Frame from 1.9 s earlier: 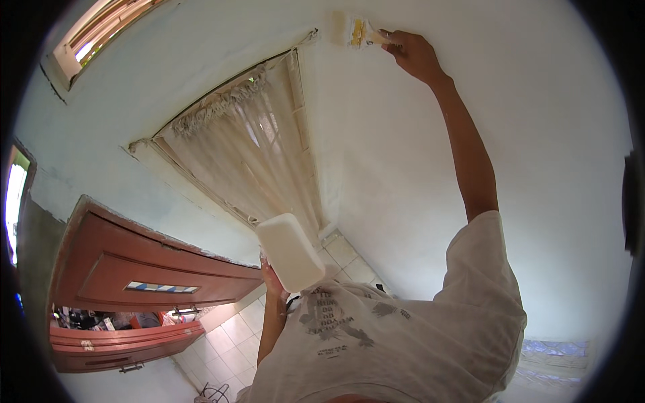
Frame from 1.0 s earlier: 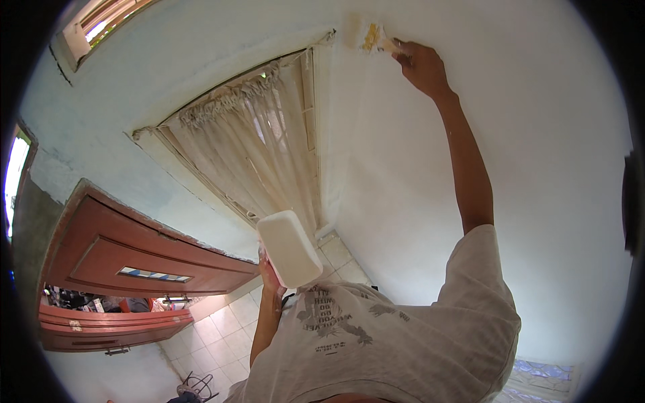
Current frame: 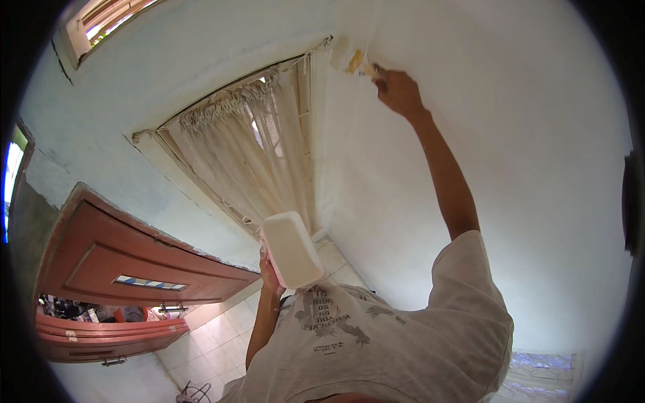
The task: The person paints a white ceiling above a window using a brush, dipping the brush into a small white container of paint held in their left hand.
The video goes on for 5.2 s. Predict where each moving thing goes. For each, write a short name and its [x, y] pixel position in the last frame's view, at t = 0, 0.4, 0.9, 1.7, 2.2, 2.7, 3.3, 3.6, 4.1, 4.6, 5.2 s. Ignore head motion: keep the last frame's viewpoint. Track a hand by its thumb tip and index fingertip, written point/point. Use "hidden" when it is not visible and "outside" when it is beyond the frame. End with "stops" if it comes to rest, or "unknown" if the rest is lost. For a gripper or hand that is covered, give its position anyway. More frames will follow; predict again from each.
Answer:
wide paintbrush with red-tipped wooden handle: [357, 61] [379, 62] [345, 124] [359, 85] [371, 49] [338, 154] [379, 249] [409, 247] [381, 282] [370, 272] [373, 266]
white rectangular paint container: [292, 250] [289, 248] [286, 246] [289, 241] [284, 245] [272, 269] [319, 260] [338, 265] [341, 276] [343, 275] [348, 273]
left hand: [265, 244]/[279, 233] [263, 245]/[277, 233] [259, 242]/[274, 232] [260, 234]/[277, 225] [257, 248]/[269, 233] [247, 277]/[255, 265] [296, 260]/[313, 250] [314, 256]/[333, 249] [319, 266]/[335, 258] [320, 267]/[337, 259] [326, 265]/[341, 256]
right hand: [378, 85]/[377, 72] [394, 83]/[395, 77] [353, 143]/[353, 141] [358, 107]/[363, 103] [378, 63]/[379, 61] [343, 167]/[344, 163] [391, 264]/[386, 262] [425, 267]/[423, 250] [398, 274]/[394, 279] [378, 266]/[378, 271] [388, 259]/[386, 266]

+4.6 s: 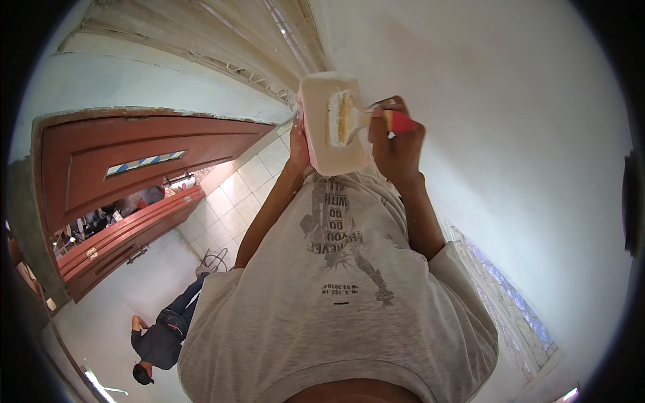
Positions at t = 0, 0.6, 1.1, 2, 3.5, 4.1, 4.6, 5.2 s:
wide paintbrush with red-tipped wooden handle: [355, 119] [363, 111] [381, 99] outside hidden outside outside outside
white rectangular paint container: [332, 123] [339, 120] [327, 113] [285, 78] [277, 57] [273, 64] [264, 66] [247, 84]
left hand: [299, 111]/[326, 101] [307, 108]/[332, 99] [299, 109]/[319, 96] [256, 81]/[278, 67] [251, 61]/[270, 47] [250, 67]/[271, 53] [239, 71]/[261, 58] [223, 90]/[240, 74]
right hand: [368, 112]/[369, 120] [387, 105]/[383, 115] [435, 109]/[416, 104] [375, 0]/[374, 8] unknown

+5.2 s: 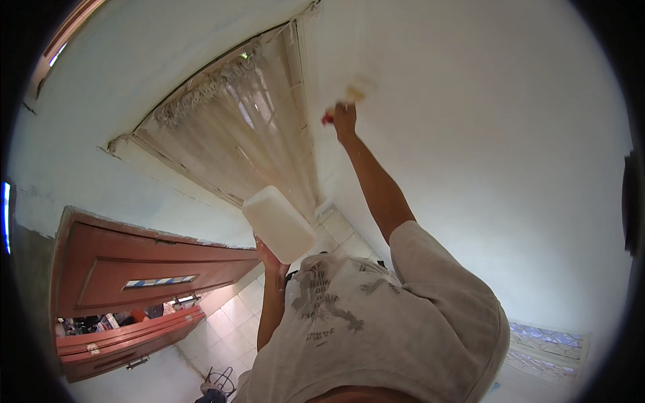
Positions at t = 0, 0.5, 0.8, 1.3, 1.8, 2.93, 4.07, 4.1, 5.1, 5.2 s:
wide paintbrush with red-tipped wooden handle: [353, 95] [362, 180] [388, 198] [378, 242] [359, 252] [332, 266] [335, 262] [338, 262] [347, 242] [345, 238]
white rectangular paint container: [279, 225] [297, 224] [327, 227] [340, 251] [337, 252] [322, 255] [313, 251] [314, 252] [326, 241] [324, 238]
left hand: [260, 230]/[271, 215] [272, 227]/[286, 214] [302, 218]/[317, 210] [316, 243]/[332, 235] [314, 248]/[333, 239] [296, 244]/[318, 236] [289, 243]/[312, 235] [291, 242]/[313, 235] [298, 229]/[320, 221] [298, 226]/[320, 218]
right hand: [336, 104]/[341, 102] [371, 196]/[362, 199] [406, 216]/[399, 212] [405, 247]/[397, 245] [370, 242]/[372, 251] [345, 257]/[344, 268] [377, 250]/[361, 258] [380, 252]/[365, 260] [392, 231]/[372, 245] [388, 227]/[368, 240]

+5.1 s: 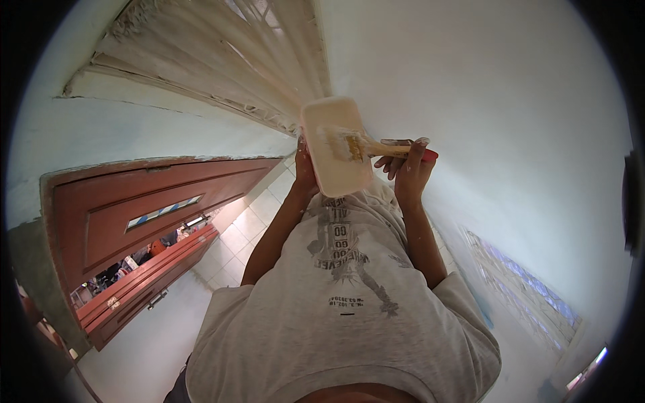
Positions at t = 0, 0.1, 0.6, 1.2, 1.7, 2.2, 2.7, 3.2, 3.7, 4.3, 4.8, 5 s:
wide paintbrush with red-tipped wooden handle: [363, 147] [360, 143] [371, 132] [364, 125] [378, 122] [388, 62] [359, 10] [354, 12] outside [364, 34] outside outside
white rectangular paint container: [337, 146] [335, 142] [337, 133] [335, 125] [336, 120] [289, 145] [278, 178] [279, 181] [284, 161] [285, 156] [306, 139] [306, 140]
left hand: [302, 133]/[330, 122] [302, 129]/[329, 119] [307, 118]/[333, 111] [306, 112]/[329, 104] [305, 110]/[324, 101] [270, 146]/[285, 129] [261, 185]/[271, 167] [262, 197]/[271, 180] [266, 171]/[278, 151] [268, 166]/[277, 147] [283, 149]/[292, 135] [281, 152]/[291, 136]
right hand: [419, 138]/[393, 152] [414, 132]/[389, 146] [423, 116]/[393, 130] [411, 106]/[386, 121] [428, 142]/[406, 134] [406, 91]/[397, 82] [369, 17]/[376, 21] [363, 22]/[366, 26] outside [370, 40]/[374, 47] outside outside

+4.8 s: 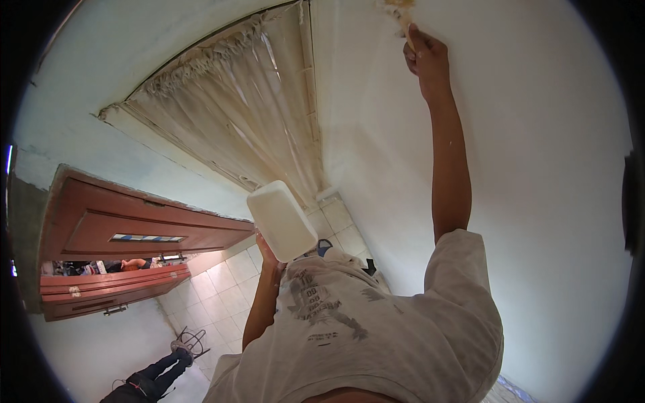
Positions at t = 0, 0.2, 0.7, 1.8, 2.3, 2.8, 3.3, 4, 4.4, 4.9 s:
wide paintbrush with red-tipped wooden handle: [401, 10] [371, 55] [359, 97] [375, 52] [355, 130] [376, 70] [374, 57] outside [377, 81] outside
white rectangular paint container: [282, 222] [283, 223] [270, 224] [275, 225] [264, 248] [277, 221] [279, 206] [274, 201] [260, 203] [262, 203]
left hand: [260, 225]/[272, 214] [259, 227]/[271, 216] [249, 227]/[263, 213] [254, 227]/[269, 216] [245, 250]/[260, 238] [257, 222]/[275, 209] [257, 208]/[273, 196] [249, 204]/[269, 191] [237, 210]/[253, 196] [239, 207]/[255, 194]
right hand: [404, 33]/[399, 48] [374, 76]/[372, 87] [363, 102]/[366, 115] [383, 69]/[386, 85] [360, 138]/[362, 148] [385, 78]/[388, 91] [384, 76]/[384, 84] outside [385, 96]/[385, 103] outside/[430, 7]

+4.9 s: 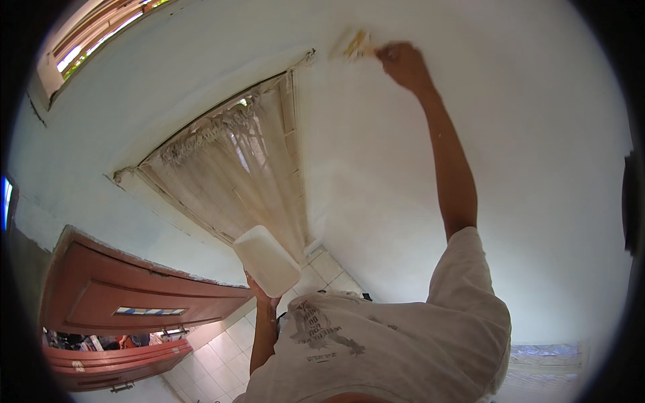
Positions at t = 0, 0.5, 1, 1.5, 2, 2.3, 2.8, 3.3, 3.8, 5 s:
wide paintbrush with red-tipped wooden handle: [357, 44] [354, 79] [366, 18] [344, 135] [385, 4] [351, 102] [325, 210] [324, 274] [345, 274] [357, 144]
white rectangular paint container: [267, 261] [272, 259] [270, 264] [267, 268] [268, 267] [266, 264] [277, 268] [312, 275] [311, 272] [272, 269]
left hand: [247, 268]/[258, 254] [250, 263]/[266, 249] [248, 268]/[264, 255] [247, 271]/[262, 259] [248, 270]/[263, 257] [247, 270]/[260, 256] [253, 268]/[264, 256] [284, 263]/[306, 257] [286, 261]/[306, 253] [250, 270]/[265, 258]
right hand: [375, 54]/[382, 60] [360, 102]/[365, 85] [378, 33]/[388, 31] [353, 150]/[354, 140] [386, 20]/[389, 16] [356, 132]/[361, 113] [343, 229]/[339, 227] [345, 275]/[340, 269] [373, 283]/[368, 277] [361, 163]/[360, 167]

